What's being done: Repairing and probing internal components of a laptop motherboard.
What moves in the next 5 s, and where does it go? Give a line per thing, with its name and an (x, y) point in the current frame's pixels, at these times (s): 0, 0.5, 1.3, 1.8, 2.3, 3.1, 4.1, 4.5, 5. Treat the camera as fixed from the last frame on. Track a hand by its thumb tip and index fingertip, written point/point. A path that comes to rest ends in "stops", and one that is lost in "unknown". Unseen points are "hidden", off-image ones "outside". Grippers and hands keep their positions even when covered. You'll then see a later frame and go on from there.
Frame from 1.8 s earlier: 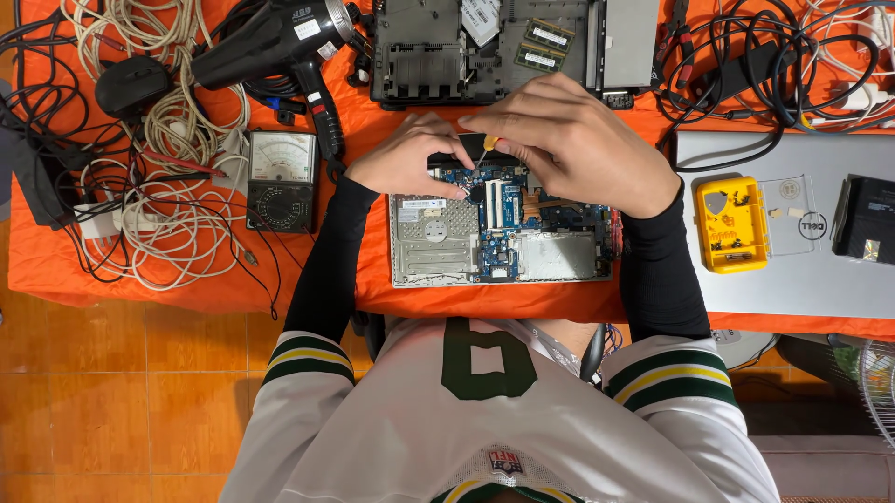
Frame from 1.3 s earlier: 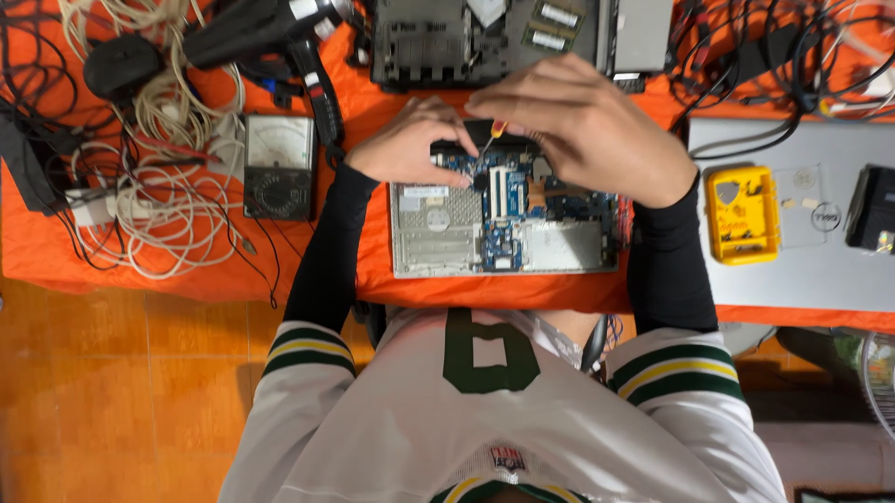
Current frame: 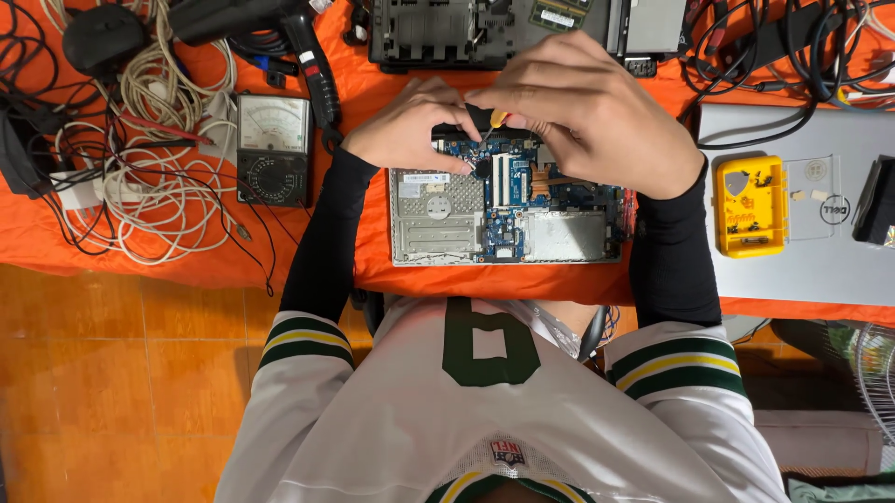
yellow-handled screwdriver: (496, 122) (497, 120) (497, 120) (500, 117) (502, 121) (512, 135) (516, 150) (513, 151) (503, 149)
left hand: (463, 178)/(471, 142) (463, 178)/(470, 144) (460, 179)/(470, 145) (461, 180)/(469, 146) (462, 183)/(470, 148) (470, 186)/(476, 152) (469, 192)/(474, 161) (470, 191)/(473, 158) (471, 197)/(474, 153)
right hand: (515, 127)/(482, 102) (509, 123)/(487, 98) (503, 128)/(482, 101) (504, 132)/(486, 103) (507, 133)/(496, 108) (517, 154)/(508, 136) (515, 173)/(509, 153) (513, 174)/(505, 151) (508, 170)/(489, 138)

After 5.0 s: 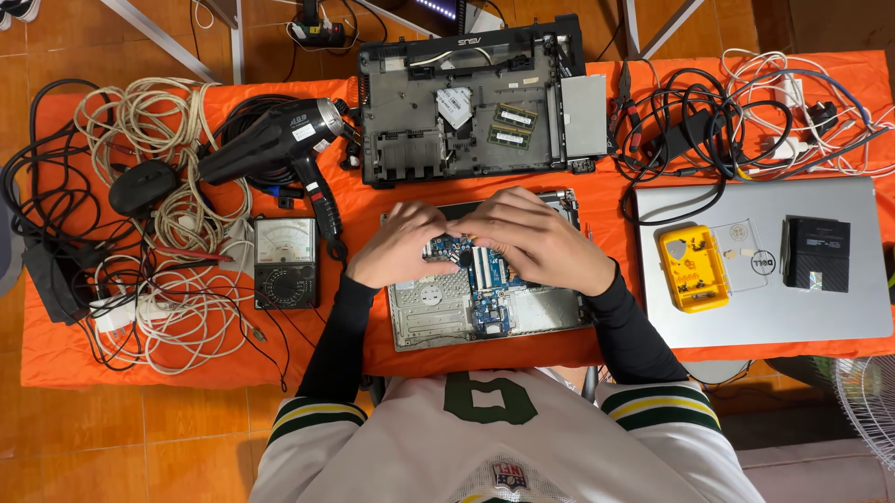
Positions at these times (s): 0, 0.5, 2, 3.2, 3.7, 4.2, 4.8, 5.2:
right hand: (475, 250)/(455, 227) (480, 250)/(459, 228) (487, 245)/(471, 215) (487, 244)/(472, 216) (485, 245)/(470, 216) (480, 246)/(466, 222) stops

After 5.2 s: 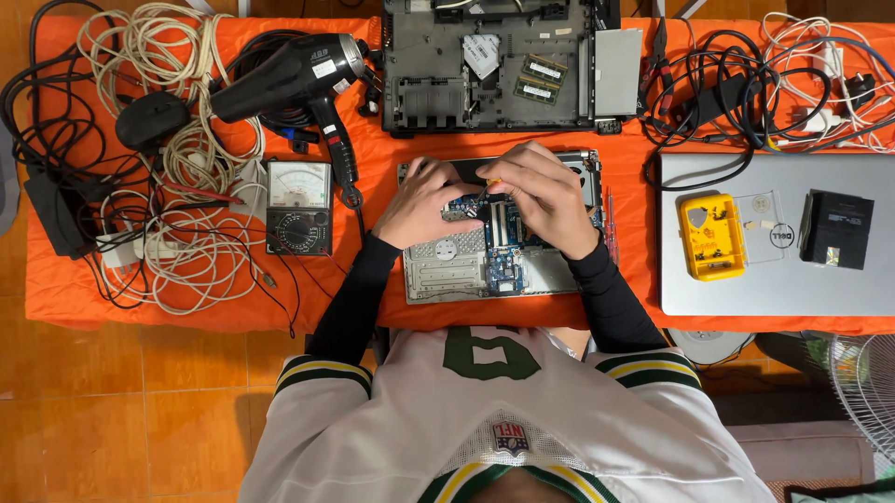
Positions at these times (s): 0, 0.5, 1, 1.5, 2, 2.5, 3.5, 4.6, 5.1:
yellow-handled screwdriver: (491, 183) (605, 171) (791, 263) (871, 315) (843, 304) (825, 305) (794, 305) (799, 308) (805, 336)
left hand: (478, 227)/(477, 193) (476, 226)/(474, 189) (479, 225)/(478, 185) (478, 206)/(478, 171) (508, 198)/(506, 159) (502, 215)/(505, 159) (492, 251)/(500, 189) (493, 243)/(500, 187) (497, 243)/(507, 187)
right hand: (492, 187)/(485, 169) (609, 176)/(629, 147) (845, 280)/(849, 269) outside (892, 336)/outside unknown

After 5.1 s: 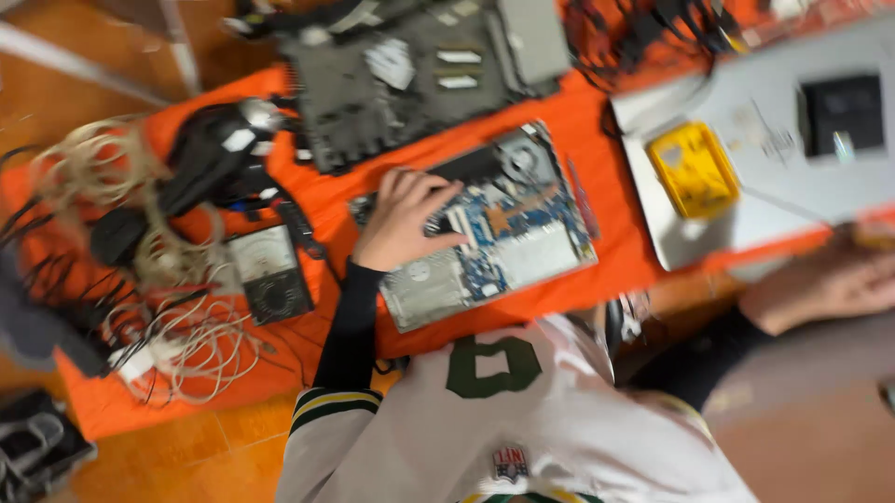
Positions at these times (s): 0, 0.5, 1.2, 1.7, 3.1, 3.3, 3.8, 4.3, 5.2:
yellow-handled screwdriver: (846, 232) (824, 227) (789, 225) (782, 219) (789, 202) (789, 201) (786, 192) (795, 150) (592, 66)
left hand: (465, 242)/(457, 184) (464, 229)/(456, 171) (465, 229)/(458, 171) (464, 229)/(457, 170) (462, 237)/(452, 176) (456, 238)/(447, 179) (454, 240)/(445, 180) (454, 239)/(445, 177) (478, 212)/(455, 150)
right hand: outside/(868, 233) (881, 255)/(886, 248) (825, 252)/(830, 253) (809, 248)/(817, 248) (824, 224)/(830, 221) (829, 224)/(835, 214) (842, 210)/(840, 202) (859, 160)/(852, 148) (639, 45)/(633, 23)

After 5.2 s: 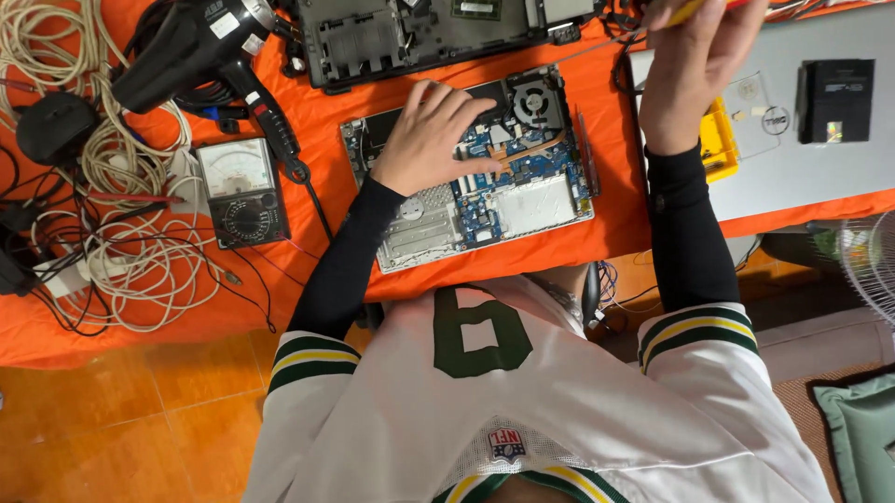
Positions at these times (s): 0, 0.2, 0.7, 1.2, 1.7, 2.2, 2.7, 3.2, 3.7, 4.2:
yellow-handled screwdriver: (660, 22) (606, 9) (616, 3) (652, 9) (658, 5) (625, 32) (617, 43) stops
left hand: (500, 174)/(486, 104) (519, 183)/(504, 123) (536, 173)/(528, 122) (544, 162)/(530, 120) (546, 171)/(526, 120) (546, 173)/(526, 123) (543, 176)/(526, 128) stops
right hand: (718, 4)/outside outside outside outside outside (651, 18)/(656, 9) (641, 26)/(644, 26) (640, 25)/(644, 23) (645, 23)/(646, 21) (645, 17)/(646, 13)

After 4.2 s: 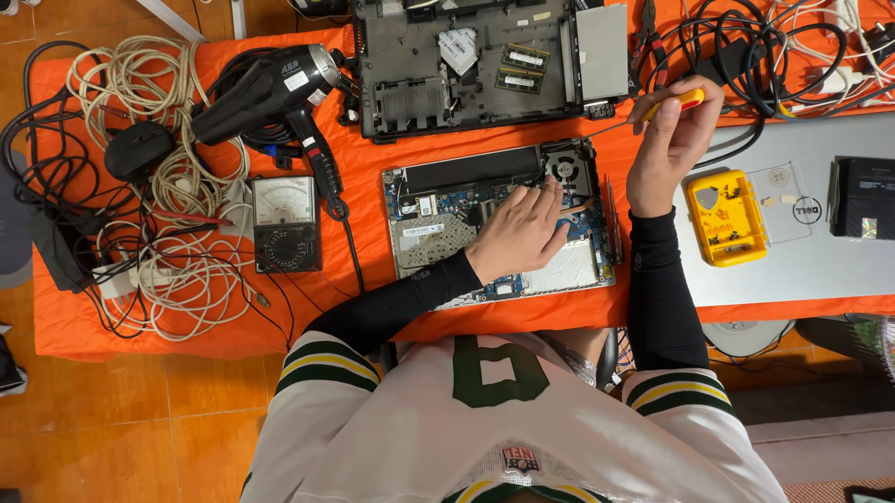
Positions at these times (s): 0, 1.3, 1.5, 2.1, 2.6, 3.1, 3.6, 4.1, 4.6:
yellow-handled screwdriver: (643, 116) (639, 115) (638, 116) (631, 121) (609, 120) (553, 79) (572, 96) (573, 102) (598, 90)
left hand: (563, 225)/(552, 183) (560, 221)/(548, 179) (560, 222)/(549, 180) (560, 221)/(549, 179) (563, 221)/(551, 182) (563, 217)/(552, 179) (565, 210)/(551, 187) (561, 206)/(550, 182) (557, 202)/(554, 170)
right hand: (672, 98)/(672, 95) (663, 103)/(669, 78) (661, 105)/(667, 83) (648, 111)/(652, 97) (605, 124)/(622, 109) (542, 97)/(535, 61) (556, 113)/(547, 75) (566, 118)/(550, 83) (585, 101)/(575, 69)

